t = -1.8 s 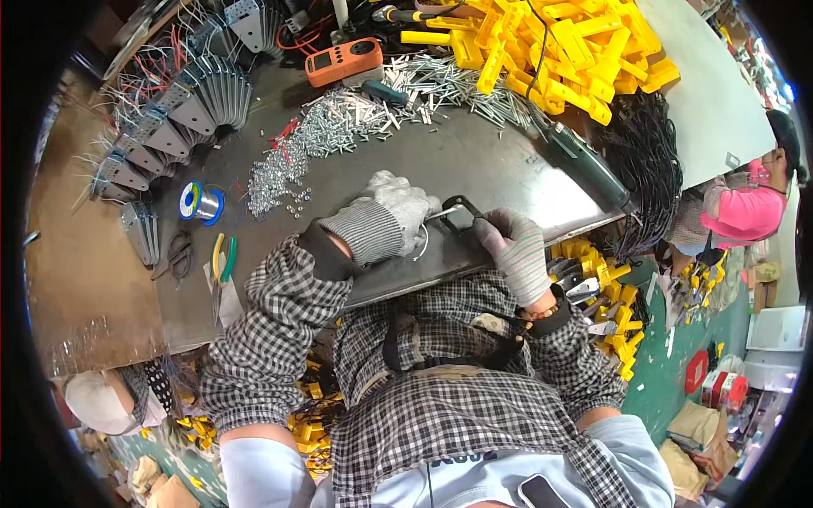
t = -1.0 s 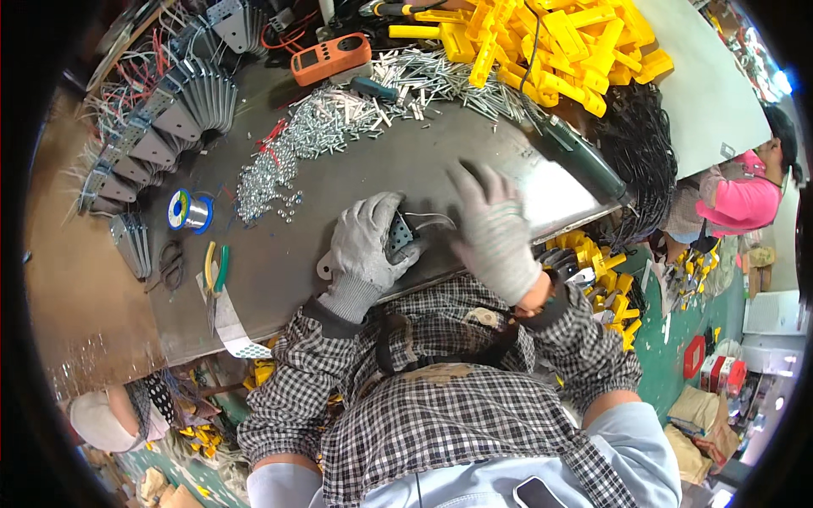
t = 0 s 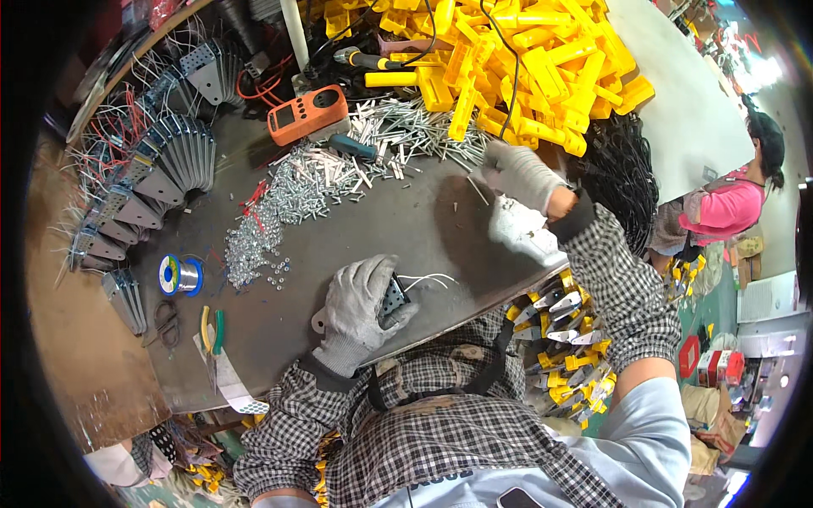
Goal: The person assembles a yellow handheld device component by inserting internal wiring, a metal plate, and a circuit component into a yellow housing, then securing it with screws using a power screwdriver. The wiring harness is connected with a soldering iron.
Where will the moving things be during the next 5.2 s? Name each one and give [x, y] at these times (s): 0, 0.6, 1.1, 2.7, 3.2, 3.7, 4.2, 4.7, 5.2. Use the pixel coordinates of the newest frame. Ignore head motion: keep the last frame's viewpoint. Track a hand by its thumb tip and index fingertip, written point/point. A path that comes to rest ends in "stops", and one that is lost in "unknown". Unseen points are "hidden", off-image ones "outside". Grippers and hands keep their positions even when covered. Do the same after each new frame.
yellow plastic handle housing: hidden hidden hidden [520, 27] [429, 149] [393, 236] [389, 235] [370, 236] [372, 244]
long metal screws: [476, 187] [462, 173] hidden hidden [494, 160] [444, 227] [424, 202] [396, 237] hidden
left hand: [412, 306]/[392, 261] [408, 301]/[390, 248] [483, 145]/[497, 121] [517, 12]/[487, 10] [435, 184]/[412, 150] [378, 288]/[359, 248] [363, 284]/[360, 250] [378, 274]/[351, 255] [387, 276]/[358, 253]
right hand: [485, 173]/[488, 170] [469, 177]/[478, 175] [456, 178]/[463, 169] [446, 181]/[457, 180] [508, 141]/[497, 147] [445, 203]/[442, 201] [426, 227]/[430, 205] [403, 232]/[396, 228] [382, 247]/[396, 237]

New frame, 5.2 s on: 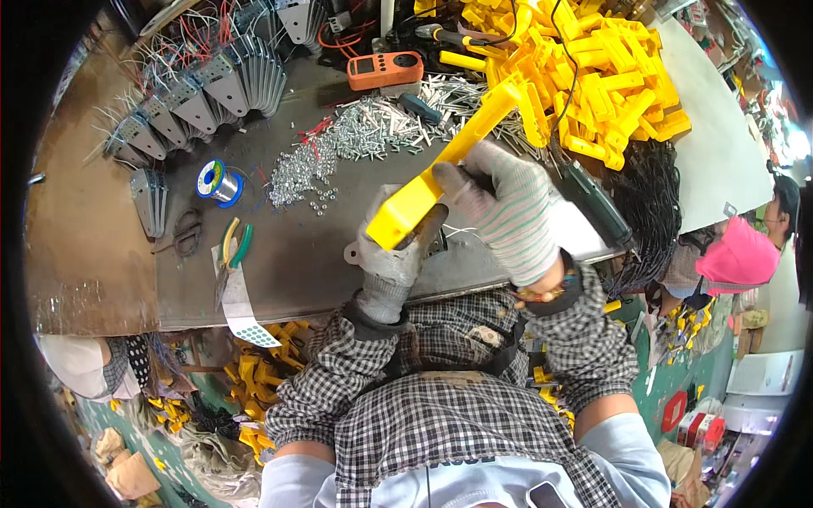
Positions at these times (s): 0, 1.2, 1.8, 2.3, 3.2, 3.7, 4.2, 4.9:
gray perforated metal plate with white wires: [413, 248] [407, 260] [381, 257] [382, 255] [387, 258] [387, 258] [404, 259] [400, 257]
yellow plastic handle housing: [432, 182] [459, 235] [459, 241] [459, 238] stops
dark green power screwdriver: [593, 203] [593, 203] [593, 203] [617, 206] [554, 195] [557, 195] stops
left hand: [442, 209]/[420, 183] [440, 276]/[426, 220] [443, 266]/[462, 218] [441, 265]/[464, 216] [335, 186]/[335, 175] [361, 212]/[361, 205] [409, 244]/[409, 233] [429, 256]/[414, 235]
right hand: [453, 169]/[466, 166] [487, 252]/[473, 221] [547, 211]/[549, 192] [662, 184]/[633, 156] [585, 163]/[569, 163] [586, 163]/[570, 163] [592, 172]/[572, 171] [597, 173]/[577, 175]

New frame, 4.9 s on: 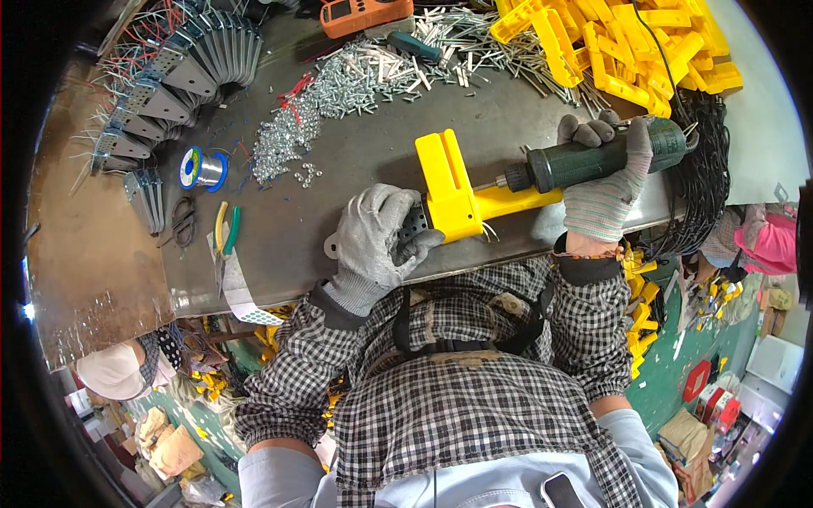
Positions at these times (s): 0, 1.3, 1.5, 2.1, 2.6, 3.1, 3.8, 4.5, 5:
gray perforated metal plate with white wires: [401, 226] [381, 220] [381, 220] [382, 210] [381, 211] [382, 211] [381, 226] [396, 212] [366, 218]
yellow plastic handle housing: [460, 202] [460, 202] [460, 202] [460, 202] [460, 202] [460, 202] [455, 200] [443, 210] [429, 200]
dark green power screwdriver: [591, 159] [604, 187] [604, 186] [603, 190] [598, 190] [600, 195] [666, 125] [608, 141] [608, 141]
left hand: [431, 227]/[412, 202] [304, 171]/[302, 170] [349, 198]/[350, 191] [415, 233]/[410, 229] [416, 234]/[407, 234] [434, 240]/[421, 230] [386, 247]/[380, 201] [409, 179]/[410, 160] [392, 242]/[352, 184]
right hand: [640, 125]/[615, 126] [646, 155]/[621, 142] [645, 155]/[620, 143] [648, 162]/[627, 155] [642, 162]/[622, 158] [640, 164]/[620, 160] [624, 160]/[631, 121] [457, 212]/[448, 198] [720, 180]/[722, 179]

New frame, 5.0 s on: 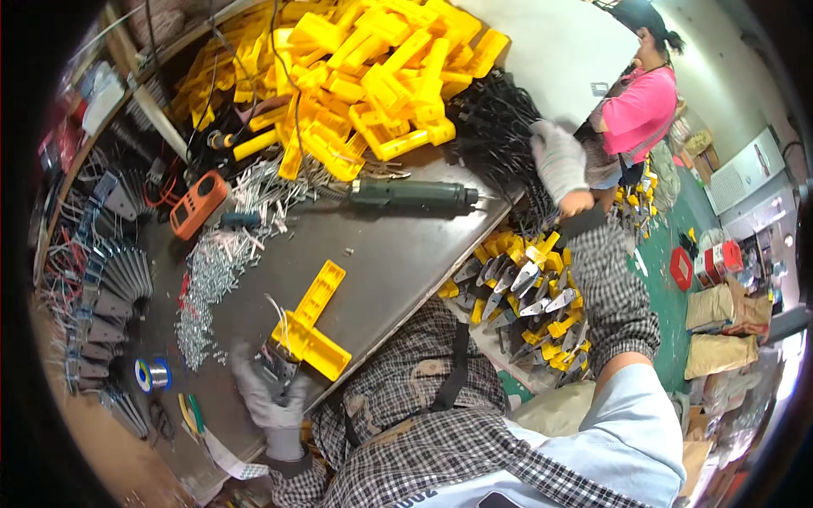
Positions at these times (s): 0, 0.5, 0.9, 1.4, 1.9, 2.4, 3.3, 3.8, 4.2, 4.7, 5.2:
gray perforated metal plate with white wires: [273, 364] [268, 361] [263, 358] [241, 368] stops
yellow plastic handle housing: [302, 330] [298, 330] [295, 330] [281, 335] stops
black power cord: hidden hidden [524, 131] [369, 253] [360, 237] [349, 238] [346, 247] [344, 250] [339, 252] [337, 247] [323, 241]
short white insulating sleeve: hidden hidden hidden hidden hidden hidden [277, 330] [286, 330] [310, 344] [314, 308] [300, 272]
right hand: [532, 138]/[535, 135] [512, 145]/[517, 130] [532, 132]/[534, 124] [357, 238]/[347, 229] [366, 348]/[364, 335] [351, 322]/[345, 313] [324, 329]/[326, 317] [325, 350]/[326, 340] [322, 346]/[316, 333] [336, 325]/[334, 312] [309, 295]/[316, 298]

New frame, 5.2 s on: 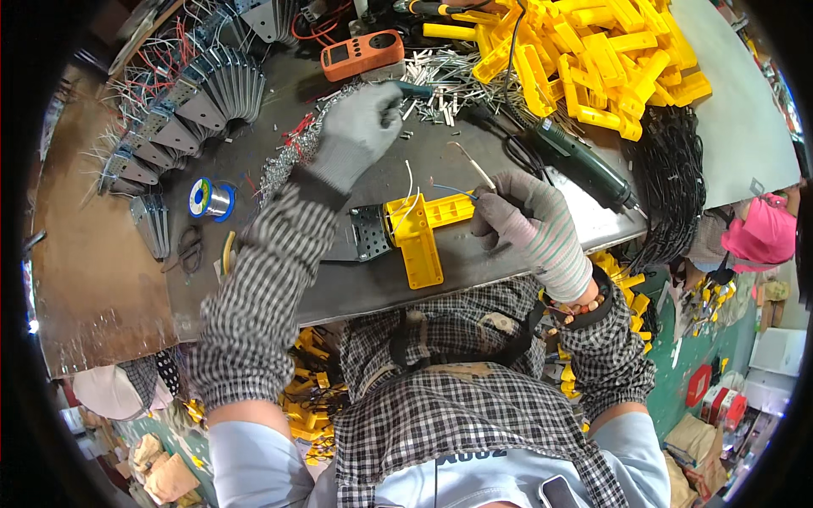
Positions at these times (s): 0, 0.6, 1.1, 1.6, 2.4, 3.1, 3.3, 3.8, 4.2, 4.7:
black power cord: [527, 159] [527, 173] [526, 175] [524, 179] [524, 183] [525, 183] [524, 181] [527, 180] [524, 194] [525, 198]
short white insulating sleeve: [483, 174] [451, 217] [477, 217] [479, 222] [480, 226] [445, 225] hidden hidden hidden hidden
short white insulating sleeve: hidden hidden [429, 229] [427, 227] [433, 237] [429, 219] [425, 211] [424, 251] hidden hidden
left hand: [388, 119]/[395, 104] [421, 222]/[421, 210] [411, 228]/[418, 216] [408, 231]/[418, 226] [410, 265]/[427, 238] [443, 242]/[445, 224] [433, 226]/[435, 212] [402, 254]/[401, 236] [363, 260]/[366, 246] [427, 310]/[424, 286]
right hand: [484, 202]/[481, 209] [452, 231]/[468, 223] [460, 237]/[466, 225] [462, 239]/[470, 223] [461, 243]/[466, 227] [461, 253]/[461, 237] [470, 248]/[466, 231] [468, 234]/[462, 226] [466, 329]/[453, 296] [461, 302]/[450, 286]

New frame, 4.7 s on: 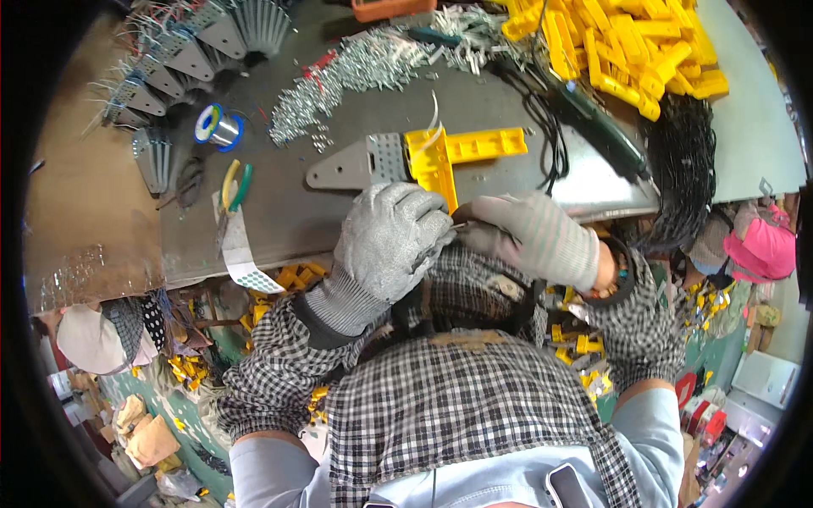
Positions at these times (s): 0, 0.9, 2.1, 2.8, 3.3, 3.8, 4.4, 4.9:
black power cord: [551, 140] [556, 114] [547, 101] [541, 90] [545, 100] [536, 111] [532, 124] [529, 119]
small component with thin red wires: hidden hidden [479, 125] [409, 119] [445, 124] [391, 146] [391, 142] [389, 139]
left hand: [442, 243]/[442, 215] [354, 39]/[346, 22] [465, 165]/[473, 169] [406, 124]/[402, 119] [438, 136]/[440, 126] [396, 151]/[396, 143] [396, 145]/[393, 141] [401, 142]/[400, 142]
right hand: [477, 240]/[468, 222] [511, 165]/[498, 162] [486, 157]/[484, 152] [476, 137]/[470, 126] [474, 140]/[467, 123] [471, 167]/[455, 150] [459, 202]/[449, 194] [448, 171]/[443, 167]

